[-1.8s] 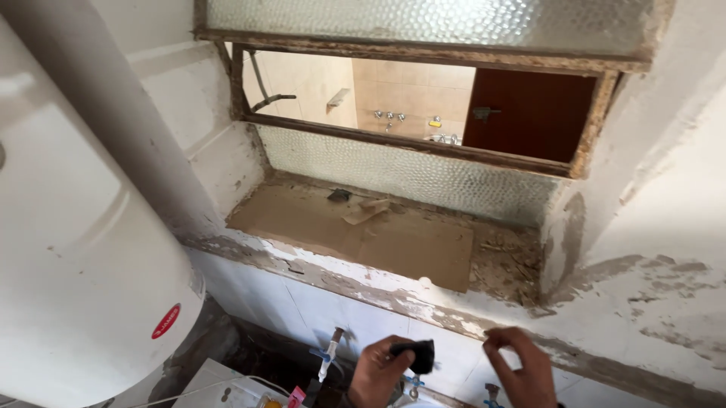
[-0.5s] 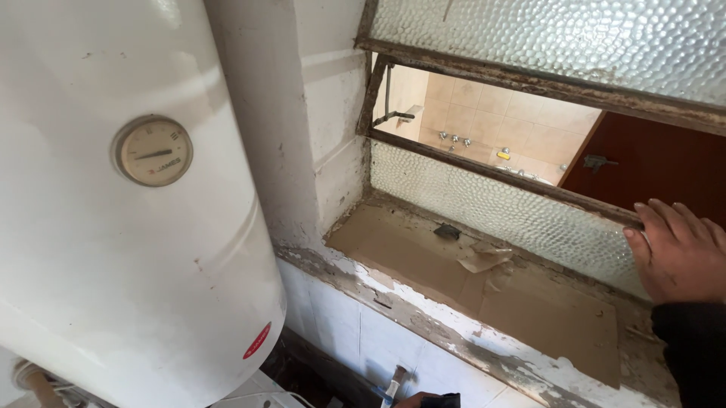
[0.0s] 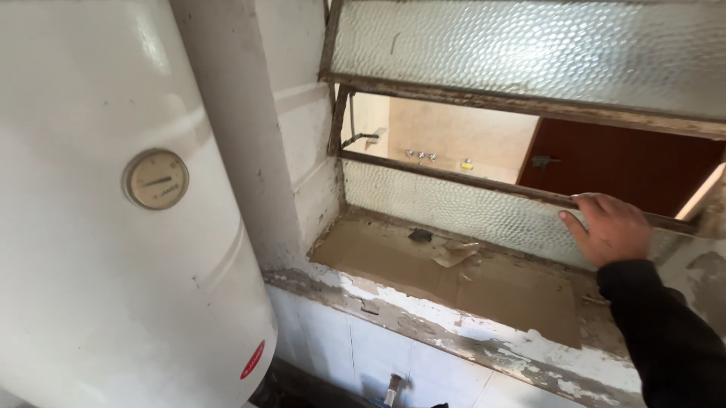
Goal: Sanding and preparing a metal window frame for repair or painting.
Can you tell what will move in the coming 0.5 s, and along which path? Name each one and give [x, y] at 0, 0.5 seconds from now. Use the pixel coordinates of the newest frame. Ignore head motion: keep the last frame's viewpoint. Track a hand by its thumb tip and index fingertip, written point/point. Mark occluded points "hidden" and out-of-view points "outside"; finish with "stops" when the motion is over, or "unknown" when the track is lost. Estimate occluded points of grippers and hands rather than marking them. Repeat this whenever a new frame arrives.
right hand: [563, 215]/[579, 200] [624, 229]/[639, 192]

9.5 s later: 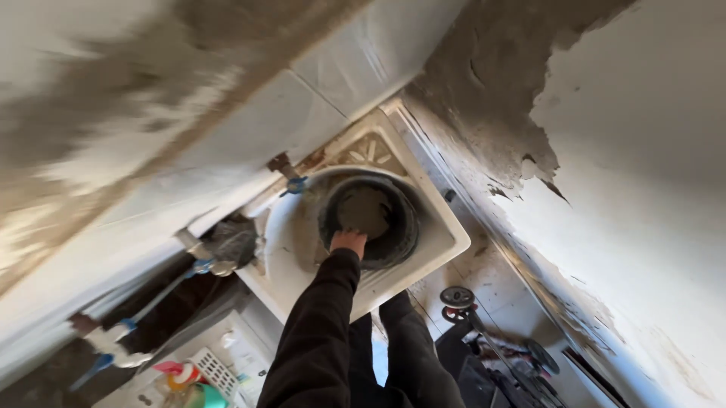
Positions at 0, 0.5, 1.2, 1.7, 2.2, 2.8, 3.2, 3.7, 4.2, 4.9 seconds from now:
small black paintbrush: hidden hidden [370, 220] [347, 204] [349, 213] [340, 202] [343, 194] [342, 191] [348, 184] [351, 188]
black plastic bucket: [369, 221] [369, 221] [369, 221] [380, 192] [378, 195] [370, 198] [371, 193] [372, 191] [376, 191] [380, 197]
left hand: [362, 241]/[363, 236] [370, 212]/[369, 215] [358, 215]/[356, 215] [343, 205]/[337, 204] [343, 209]/[339, 211] [336, 197]/[330, 195] [338, 188]/[331, 186] [339, 187]/[332, 184] [344, 179]/[337, 176] [349, 179]/[343, 176]

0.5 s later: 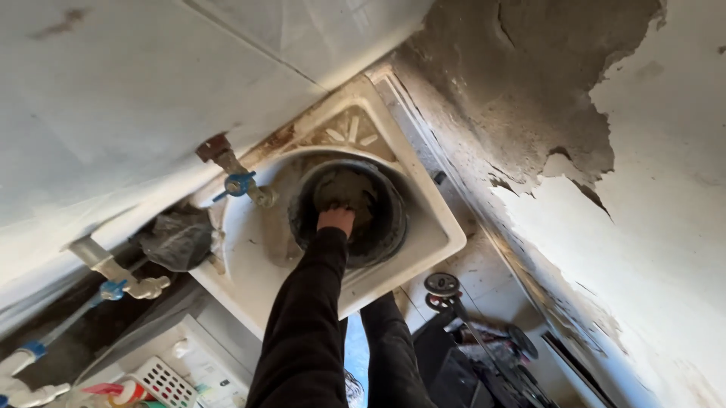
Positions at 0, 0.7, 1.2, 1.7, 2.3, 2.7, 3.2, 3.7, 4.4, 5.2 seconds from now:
small black paintbrush: hidden [345, 229] [320, 209] [322, 223] [312, 210] [316, 201] [315, 197] [323, 191] [326, 195] hidden
black plastic bucket: [347, 213] [347, 213] [359, 200] [357, 207] [347, 210] [349, 203] [351, 200] [356, 202] [360, 208] [359, 210]
left hand: [347, 221]/[345, 224] [332, 223]/[331, 222] [316, 211]/[309, 208] [315, 219]/[310, 219] [307, 205]/[300, 200] [311, 194]/[302, 189] [312, 192]/[304, 187] [318, 185]/[311, 180] [324, 186]/[317, 180] [324, 189]/[319, 183]

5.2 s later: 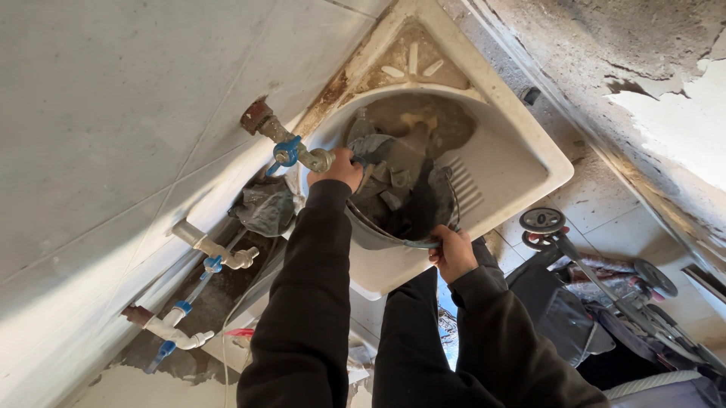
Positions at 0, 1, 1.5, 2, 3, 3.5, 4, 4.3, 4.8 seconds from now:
small black paintbrush: hidden [359, 218] [368, 217] [353, 254] [351, 245] [388, 247] [352, 216] [368, 183] [391, 167]
black plastic bucket: [400, 189] [396, 183] [399, 182] [394, 217] [387, 228] [401, 210] [422, 208] [431, 206] [437, 209]
blue tap handle: [286, 153] [286, 153] [286, 153] [286, 153] [286, 153] [286, 153] [286, 153] [286, 153] [379, 153]
left hand: [357, 166]/[351, 157] [348, 215]/[347, 216] [354, 217]/[346, 204] [347, 258]/[338, 251] [343, 231]/[316, 195] [384, 267]/[387, 249] [335, 208]/[343, 193] [350, 175]/[351, 151] [379, 156]/[362, 111]
right hand: [436, 228]/[437, 233] [451, 214]/[456, 188] [459, 213]/[458, 173] [464, 241]/[464, 193] [464, 262]/[472, 206] [471, 266]/[481, 213] [486, 263]/[501, 211] [486, 264]/[506, 212] [483, 271]/[507, 221]

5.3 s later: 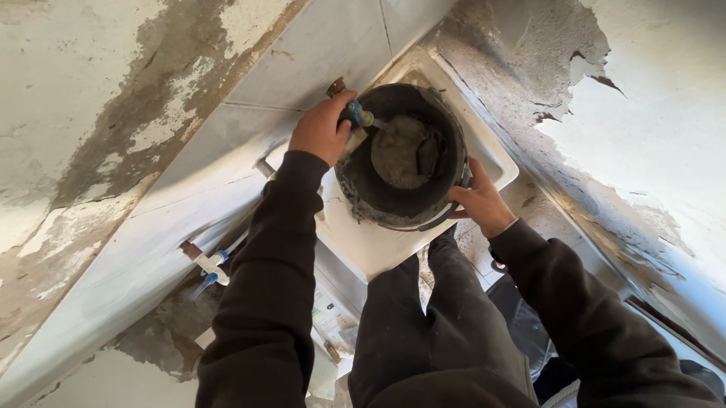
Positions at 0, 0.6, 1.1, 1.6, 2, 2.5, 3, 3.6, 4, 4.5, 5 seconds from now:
small black paintbrush: [352, 135] [347, 150] [343, 163] [330, 230] [339, 241] [336, 270] [337, 273] [344, 272] [345, 274] [349, 273] [353, 272]
black plastic bucket: [400, 155] [399, 157] [395, 153] [379, 153] [374, 161] [369, 161] [371, 164] [368, 165] stops
blue tap handle: [354, 111] [354, 119] [342, 117] [335, 126] stops
left hand: [347, 123]/[352, 90] [334, 131]/[346, 102] [335, 155]/[328, 105] [315, 236]/[314, 220] [323, 252]/[319, 238] [322, 283]/[319, 273] [320, 285]/[319, 275] [328, 285]/[327, 274] [330, 287]/[329, 276] [334, 286]/[333, 276] [337, 282]/[335, 273]
right hand: [448, 192]/[461, 153] [447, 197]/[457, 159] [449, 196]/[458, 157] [439, 197]/[442, 159] [435, 197]/[438, 162] [428, 188]/[432, 157] [432, 193]/[427, 160] stops

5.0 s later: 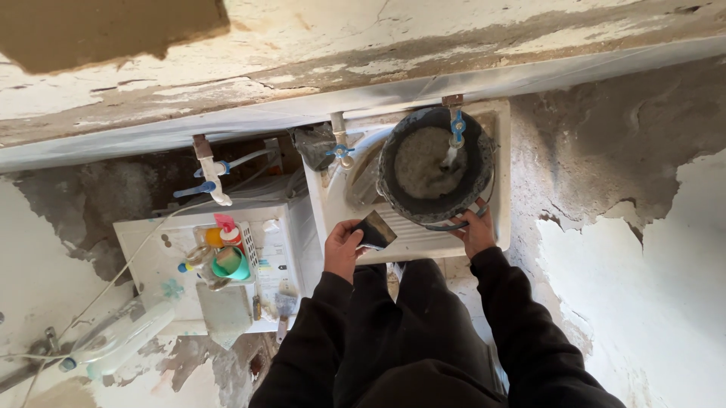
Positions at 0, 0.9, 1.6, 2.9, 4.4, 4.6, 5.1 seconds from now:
small black paintbrush: [375, 231] [378, 229] [380, 235] [365, 239] [424, 154] stops
blue tap handle: [458, 126] [458, 126] [458, 126] [458, 126] [432, 109] [422, 107] [420, 108]
left hand: [359, 231]/[361, 223] [362, 228]/[364, 221] [365, 237]/[367, 230] [350, 238]/[352, 231] [416, 149]/[416, 143] stops
right hand: [463, 216]/[474, 194] [466, 216]/[476, 198] [468, 208]/[479, 188] [489, 164]/[493, 157] [434, 118]/[429, 96] [430, 120]/[424, 92] [433, 120]/[423, 92]

